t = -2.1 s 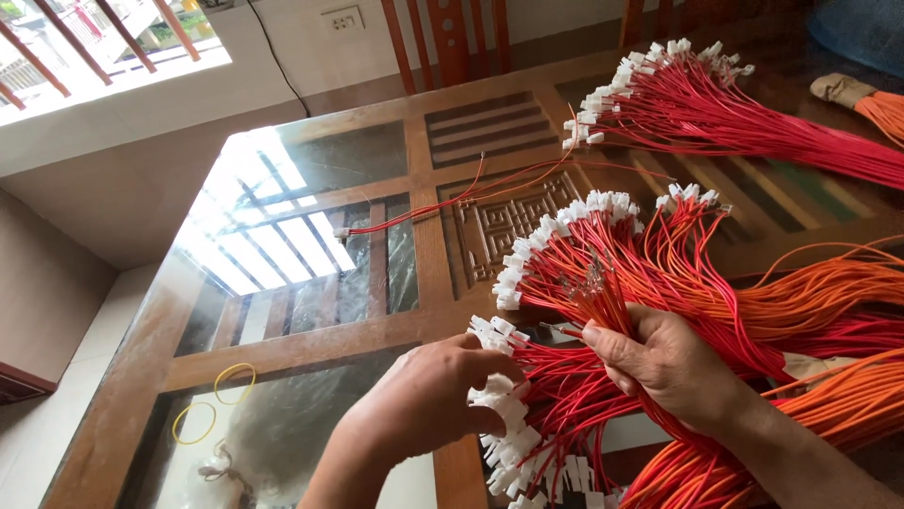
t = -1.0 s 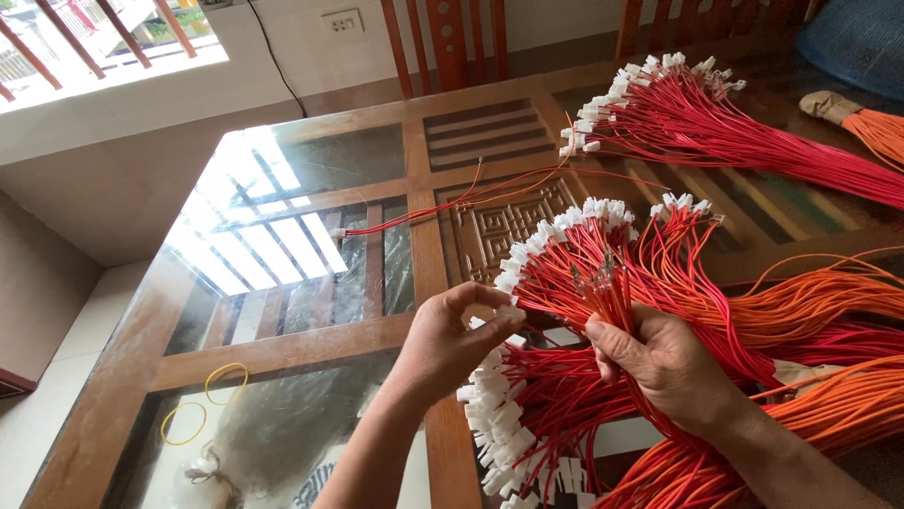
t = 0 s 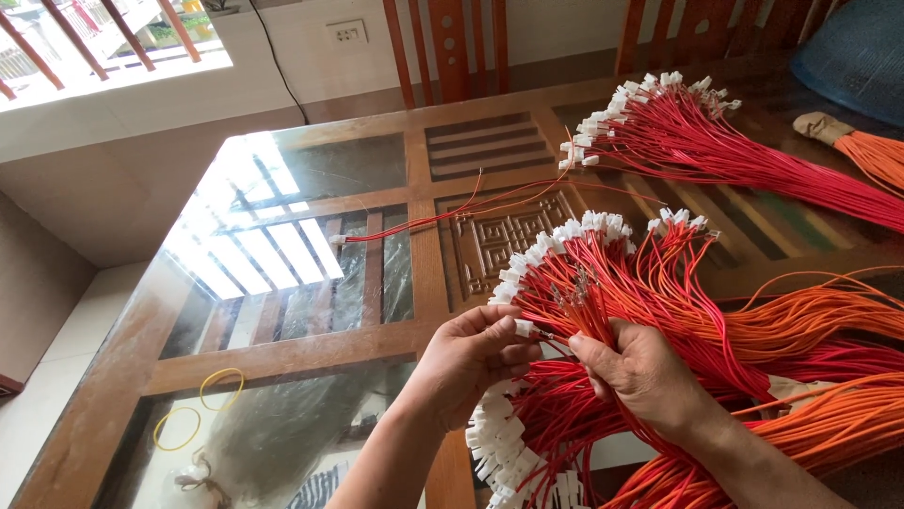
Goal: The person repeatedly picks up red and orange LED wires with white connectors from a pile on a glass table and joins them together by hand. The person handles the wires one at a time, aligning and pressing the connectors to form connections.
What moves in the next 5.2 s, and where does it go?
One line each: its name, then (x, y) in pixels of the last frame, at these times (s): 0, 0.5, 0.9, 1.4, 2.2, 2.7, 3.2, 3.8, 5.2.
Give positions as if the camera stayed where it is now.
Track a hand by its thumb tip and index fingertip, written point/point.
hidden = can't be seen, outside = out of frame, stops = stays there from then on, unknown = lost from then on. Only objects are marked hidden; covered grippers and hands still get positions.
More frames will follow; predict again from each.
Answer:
bundle of orange wires with metal tips: (590, 318) (592, 317) (591, 320) (594, 320) (592, 321) (604, 321) (597, 319) (593, 322) (636, 302)
red wire with white connector: (525, 329) (531, 331) (543, 336) (549, 340) (555, 346) (565, 303) hidden hidden hidden
red wire with white connector: hidden hidden hidden hidden hidden hidden hidden (540, 336) (564, 339)
left hand: (513, 320)/(518, 316) (517, 323)/(522, 320) (535, 331)/(538, 324) (543, 336)/(547, 330) (554, 342)/(558, 336) (560, 309)/(558, 312) (521, 347)/(526, 346) (517, 327)/(541, 325) (564, 307)/(566, 322)
right hand: (574, 340)/(588, 370) (573, 339)/(583, 362) (572, 341)/(592, 369) (572, 343)/(585, 359) (568, 343)/(589, 362) (582, 340)/(555, 341) (573, 345)/(561, 347) (581, 344)/(584, 360) (614, 312)/(590, 316)

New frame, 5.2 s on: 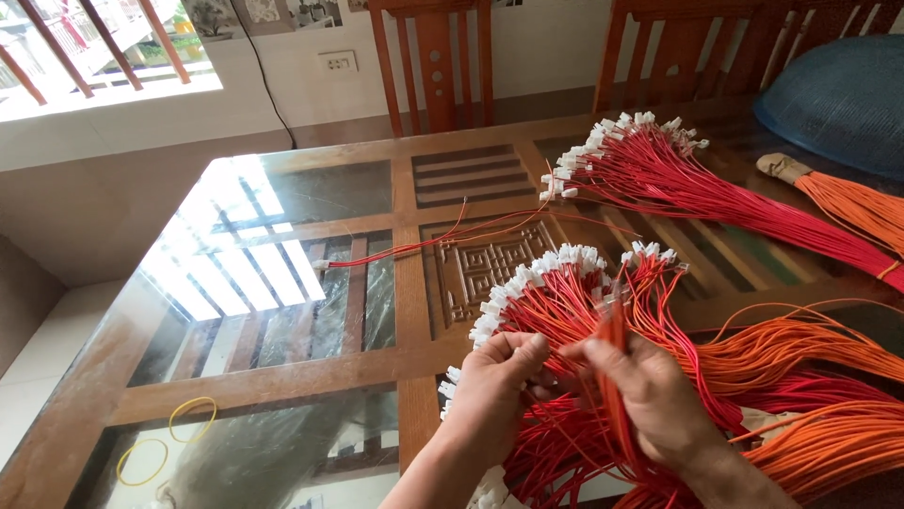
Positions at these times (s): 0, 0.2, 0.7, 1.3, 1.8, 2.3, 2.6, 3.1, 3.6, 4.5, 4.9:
bundle of orange wires with metal tips: (612, 334) (646, 321) (590, 345) (593, 339) (605, 341) (595, 341) (593, 340) (600, 346) (609, 338) (595, 345) (578, 361)
red wire with white connector: (542, 370) (526, 379) (537, 372) (537, 343) (536, 350) (543, 358) (557, 366) (548, 361) (548, 359) (579, 344) (553, 355)
left hand: (543, 339)/(545, 354) (531, 331)/(527, 347) (540, 336)/(541, 348) (528, 334)/(533, 325) (529, 328)/(531, 346) (539, 335)/(537, 349) (550, 343)/(542, 353) (542, 338)/(540, 353) (541, 336)/(536, 351) (518, 361)/(530, 329) (550, 354)/(554, 339)
right hand: (591, 343)/(568, 347) (607, 341)/(609, 365) (562, 364)/(558, 371) (568, 359)/(578, 397) (576, 360)/(587, 383) (571, 362)/(581, 387) (568, 362)/(573, 382) (572, 366)/(572, 378) (581, 356)/(574, 366) (580, 372)/(567, 364) (562, 388)/(538, 365)

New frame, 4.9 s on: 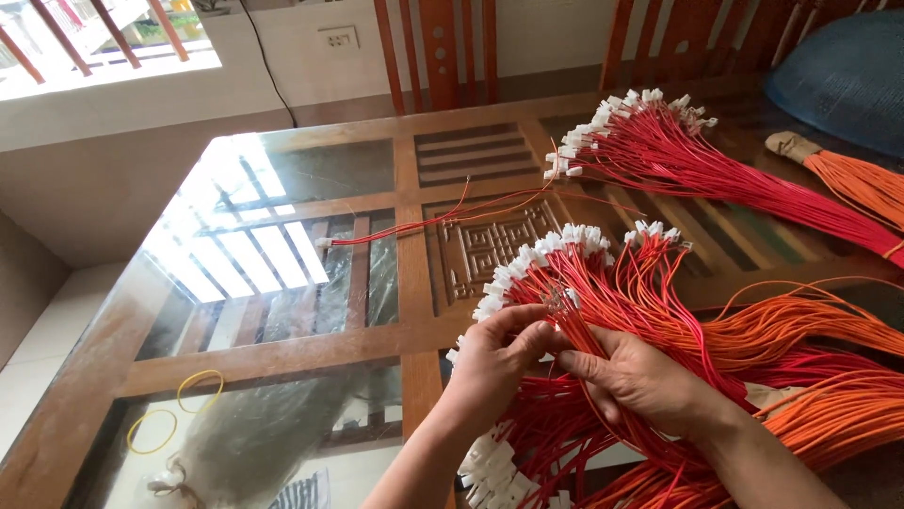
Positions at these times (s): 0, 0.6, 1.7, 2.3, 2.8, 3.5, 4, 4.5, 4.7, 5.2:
bundle of orange wires with metal tips: (579, 334) (578, 325) (586, 324) (596, 320) (534, 423) (566, 342) (558, 343) (567, 335) (566, 335) (571, 329)
red wire with white connector: (554, 328) (556, 326) (550, 324) (542, 303) hidden hidden hidden hidden hidden hidden
red wire with white connector: hidden hidden hidden hidden hidden hidden (463, 352) (503, 327) (504, 334) (517, 335)
left hand: (551, 326)/(556, 313) (533, 316)/(536, 326) (538, 325)/(534, 334) (546, 309)/(568, 341) (574, 333)/(576, 314) (505, 324)/(506, 318) (463, 356)/(474, 348) (503, 324)/(514, 325) (501, 323)/(517, 331) (507, 326)/(521, 328)
right hand: (562, 360)/(539, 339) (560, 344)/(540, 340) (564, 343)/(556, 342) (575, 336)/(566, 347) (528, 428)/(511, 374) (552, 365)/(527, 338) (544, 361)/(546, 387) (551, 352)/(546, 372) (552, 352)/(550, 380) (554, 350)/(563, 383)

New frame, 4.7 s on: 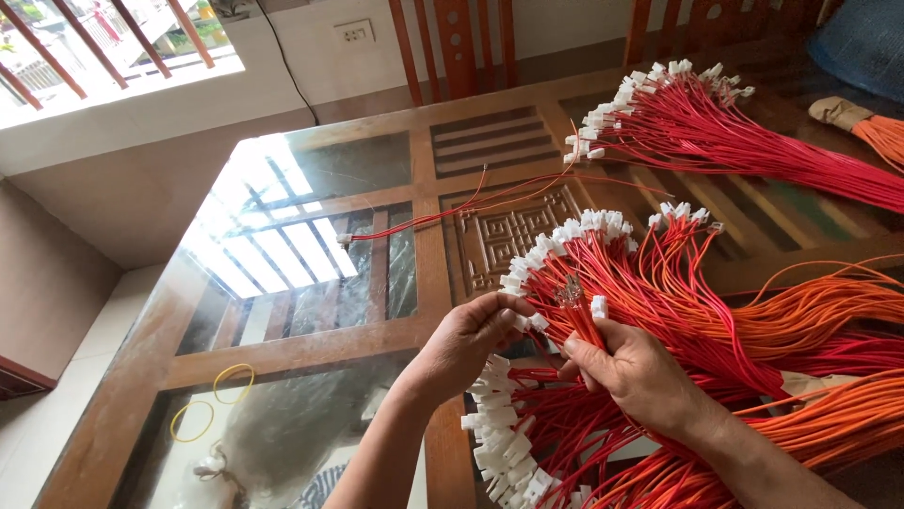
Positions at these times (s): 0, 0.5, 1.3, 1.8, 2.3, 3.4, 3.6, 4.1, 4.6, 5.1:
bundle of orange wires with metal tips: (583, 322) (588, 316) (598, 311) (601, 313) (605, 310) (590, 326) (590, 326) (588, 325) (588, 320) (578, 332)
red wire with white connector: (518, 322) (531, 324) (547, 328) (552, 333) (569, 338) (525, 331) (525, 332) (525, 333) hidden hidden
red wire with white connector: hidden hidden hidden hidden hidden hidden hidden (505, 369) (527, 331) (537, 330)
left hand: (515, 311)/(532, 319) (521, 314)/(536, 316) (544, 326)/(551, 319) (547, 332)/(552, 324) (558, 338)/(564, 327) (475, 356)/(510, 367) (483, 351)/(513, 370) (499, 363)/(511, 365) (525, 316)/(530, 323) (539, 321)/(545, 318)
right hand: (568, 340)/(567, 368) (571, 338)/(581, 371) (576, 330)/(584, 359) (573, 335)/(570, 353) (579, 328)/(579, 359) (568, 342)/(558, 341) (568, 342)/(557, 336) (567, 341)/(554, 337) (570, 340)/(551, 336) (561, 351)/(559, 379)

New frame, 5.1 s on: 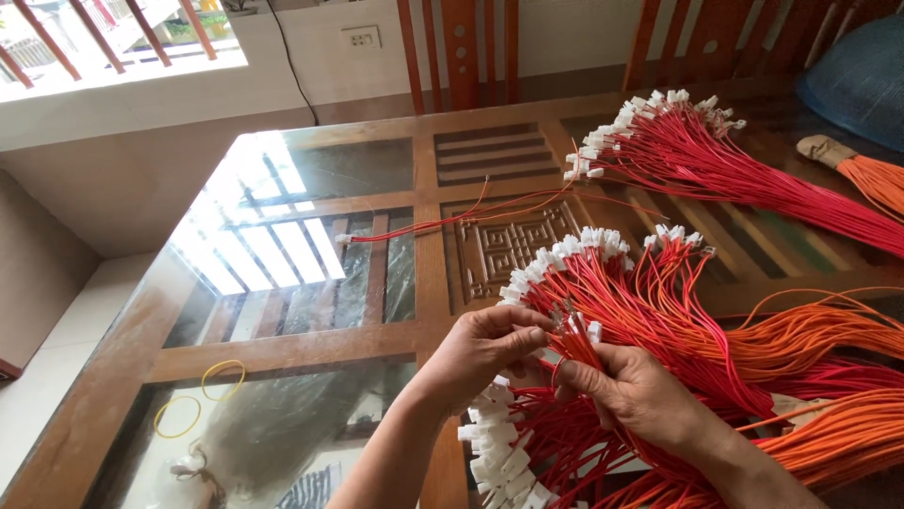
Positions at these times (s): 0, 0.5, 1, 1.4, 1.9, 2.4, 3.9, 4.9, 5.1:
bundle of orange wires with metal tips: (581, 348) (603, 338) (580, 351) (578, 348) (571, 348) (575, 344) (574, 346) (556, 354) (564, 352)
red wire with white connector: (541, 344) (539, 344) (523, 341) (523, 341) (532, 343) (535, 343) (547, 336) (527, 349) (529, 347)
left hand: (544, 334)/(550, 332) (536, 345)/(542, 339) (516, 337)/(521, 331) (516, 336)/(521, 330) (527, 338)/(528, 332) (532, 340)/(531, 338) (553, 336)/(552, 341) (510, 317)/(522, 336) (485, 361)/(491, 366)
right hand: (563, 366)/(559, 394) (581, 354)/(586, 374) (568, 366)/(591, 394) (568, 365)/(578, 389) (562, 364)/(568, 385) (564, 363)/(557, 369) (558, 373)/(549, 384) (549, 372)/(566, 384) (555, 368)/(563, 385)

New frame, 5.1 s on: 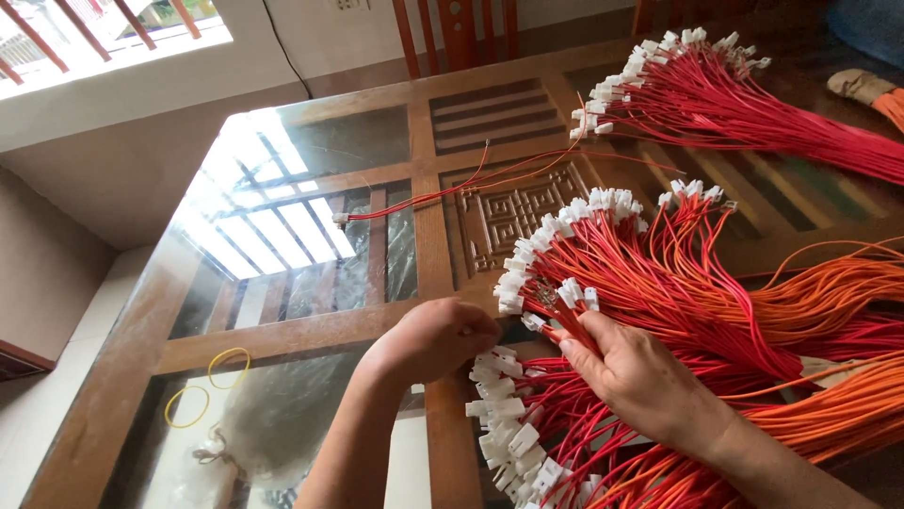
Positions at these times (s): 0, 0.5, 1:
red wire with white connector: hidden (489, 345) (524, 340)
left hand: (488, 338)/(495, 342) (520, 366)/(520, 361) (528, 345)/(537, 340)
right hand: (561, 342)/(570, 359) (562, 341)/(564, 353) (566, 332)/(549, 324)

